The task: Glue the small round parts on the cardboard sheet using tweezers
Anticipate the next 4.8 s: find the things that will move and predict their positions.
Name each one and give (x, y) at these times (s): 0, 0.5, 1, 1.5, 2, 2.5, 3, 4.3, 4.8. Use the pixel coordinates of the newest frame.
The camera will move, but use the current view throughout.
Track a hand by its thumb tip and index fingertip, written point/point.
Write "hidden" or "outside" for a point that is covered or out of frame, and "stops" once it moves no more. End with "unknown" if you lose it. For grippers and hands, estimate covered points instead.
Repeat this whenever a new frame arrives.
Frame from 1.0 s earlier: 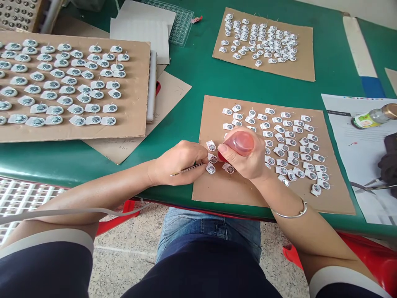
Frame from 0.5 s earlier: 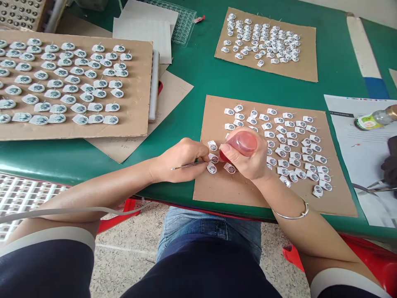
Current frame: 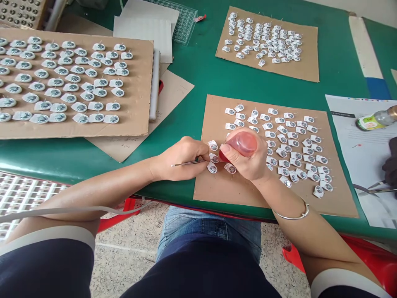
red glue squeeze bottle: (239, 147) (237, 147) (279, 130) (262, 139) (252, 142) (236, 147) stops
metal tweezers: (190, 163) (190, 162) (180, 160) (189, 171) (186, 183) (193, 205) (192, 205) (192, 203) (189, 199)
left hand: (203, 163)/(207, 166) (203, 162)/(207, 167) (202, 164)/(204, 170) (202, 171)/(207, 178) (202, 177)/(198, 186) (211, 190)/(200, 195) (210, 188)/(199, 195) (208, 186)/(198, 192) (205, 183)/(196, 190)
right hand: (221, 148)/(228, 144) (220, 147)/(227, 145) (290, 115)/(267, 125) (261, 130)/(252, 132) (244, 134)/(241, 134) (220, 147)/(224, 147) (217, 147)/(224, 147) (220, 146)/(227, 146) (217, 149)/(226, 152)

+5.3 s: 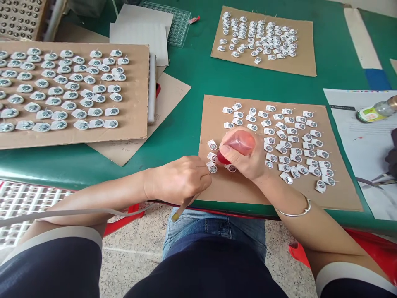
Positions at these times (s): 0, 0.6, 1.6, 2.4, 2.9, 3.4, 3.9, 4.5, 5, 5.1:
red glue squeeze bottle: (236, 147) (233, 148) (262, 184) (240, 186) (241, 185) (244, 186) (248, 185) (248, 185) stops
metal tweezers: (189, 199) (189, 201) (188, 161) (189, 158) (188, 159) stops
left hand: (205, 184)/(195, 190) (207, 185)/(195, 190) (201, 169)/(205, 173) stops
right hand: (219, 148)/(225, 146) (216, 148)/(224, 149) (249, 184)/(255, 169) (225, 183)/(234, 172) (226, 185)/(233, 174) (230, 183)/(236, 175) (235, 180)/(237, 176) (236, 179)/(238, 175) (237, 177)/(240, 174) (237, 177)/(241, 174)

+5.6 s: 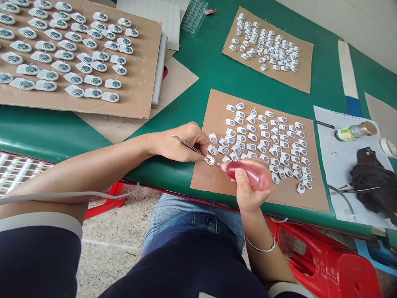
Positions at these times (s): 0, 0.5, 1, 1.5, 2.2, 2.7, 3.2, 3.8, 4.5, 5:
red glue squeeze bottle: (247, 175) (283, 168) (330, 101) (303, 114) (267, 122) (253, 126) stops
metal tweezers: (188, 146) (186, 143) (213, 137) (208, 147) (210, 162) (214, 173) (214, 173) (214, 172) (213, 169) (213, 168)
left hand: (200, 157)/(204, 161) (202, 157)/(205, 160) (226, 140)/(226, 144) (223, 144)/(222, 149) (221, 152)/(217, 157) (226, 157)/(220, 161) (226, 157)/(220, 161) (225, 157)/(218, 161) (222, 154)/(217, 159) (222, 154)/(218, 160)
right hand: (235, 169)/(240, 166) (286, 163)/(276, 156) (335, 89)/(319, 92) (309, 102)/(294, 111) (257, 114)/(258, 118) (240, 122)/(244, 123) (240, 120)/(244, 123) (242, 119)/(246, 121) (242, 120)/(249, 122) (239, 122)/(247, 124)

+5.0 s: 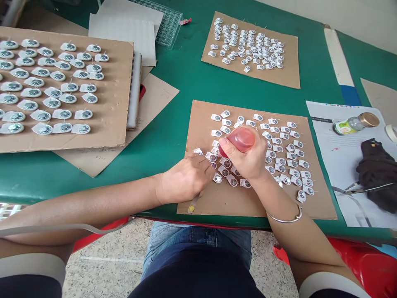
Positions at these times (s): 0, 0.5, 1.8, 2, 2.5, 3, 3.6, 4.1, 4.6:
red glue squeeze bottle: (237, 142) (286, 155) (249, 165) (248, 166) (248, 167) (247, 167) (245, 167) (244, 167) (340, 129)
metal tweezers: (200, 190) (193, 169) (191, 168) (191, 167) (191, 167) (190, 166) (190, 164) (190, 162) (196, 147)
left hand: (208, 174)/(204, 180) (203, 165)/(204, 173) (204, 164)/(208, 169) (203, 164)/(208, 169) (203, 165)/(208, 170) (200, 164)/(206, 169) (199, 162)/(208, 167) (199, 162)/(206, 167) (213, 151)/(213, 154)
right hand: (219, 140)/(230, 140) (275, 147)/(277, 139) (241, 162)/(248, 156) (240, 163)/(247, 157) (239, 164)/(245, 158) (239, 163)/(246, 158) (237, 164)/(243, 158) (235, 164)/(242, 157) (386, 111)/(337, 123)

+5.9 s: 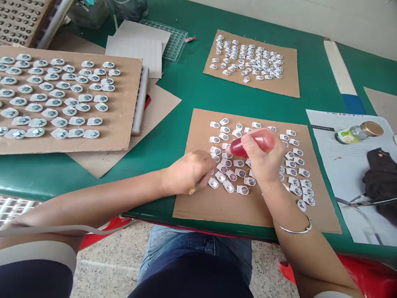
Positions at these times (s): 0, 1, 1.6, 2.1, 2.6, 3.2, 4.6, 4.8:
red glue squeeze bottle: (252, 143) (239, 147) (240, 146) (242, 145) (244, 146) (242, 150) (248, 171) (248, 171)
metal tweezers: (202, 178) (204, 192) (205, 192) (205, 192) (205, 192) (204, 189) (197, 166) (197, 166)
left hand: (208, 170)/(208, 177) (214, 175)/(209, 180) (214, 175)/(208, 180) (212, 175)/(209, 180) (212, 175)/(209, 179) (210, 174)/(207, 179) (205, 164)/(209, 168) (205, 164)/(209, 168)
right hand: (243, 136)/(247, 138) (227, 144)/(235, 142) (228, 142)/(236, 142) (230, 141)/(238, 141) (230, 142)/(240, 141) (225, 148)/(237, 144) (237, 168)/(246, 161) (237, 168)/(246, 160)

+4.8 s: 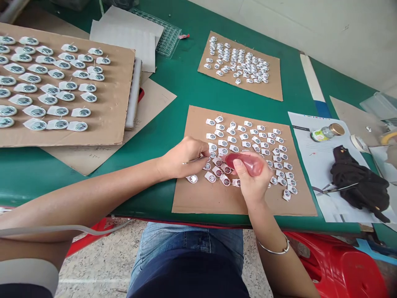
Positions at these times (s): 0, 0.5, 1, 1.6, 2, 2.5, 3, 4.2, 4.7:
red glue squeeze bottle: (244, 164) (243, 164) (243, 165) (243, 165) (241, 166) (239, 165) (241, 165) (305, 133) (298, 137)
metal tweezers: (196, 161) (195, 159) (195, 158) (195, 157) (195, 158) (195, 158) (195, 157) (206, 161) (209, 167)
left hand: (203, 158)/(208, 162) (203, 159)/(207, 162) (204, 158)/(208, 161) (203, 157)/(208, 161) (201, 158)/(208, 161) (203, 158)/(208, 161) (203, 158)/(208, 160) (221, 160)/(223, 161) (221, 163)/(223, 166)
right hand: (234, 161)/(241, 155) (234, 163)/(240, 156) (233, 164)/(240, 156) (233, 164)/(239, 156) (231, 164)/(239, 157) (230, 164)/(237, 156) (232, 163)/(238, 156) (315, 120)/(302, 127) (312, 127)/(296, 131)

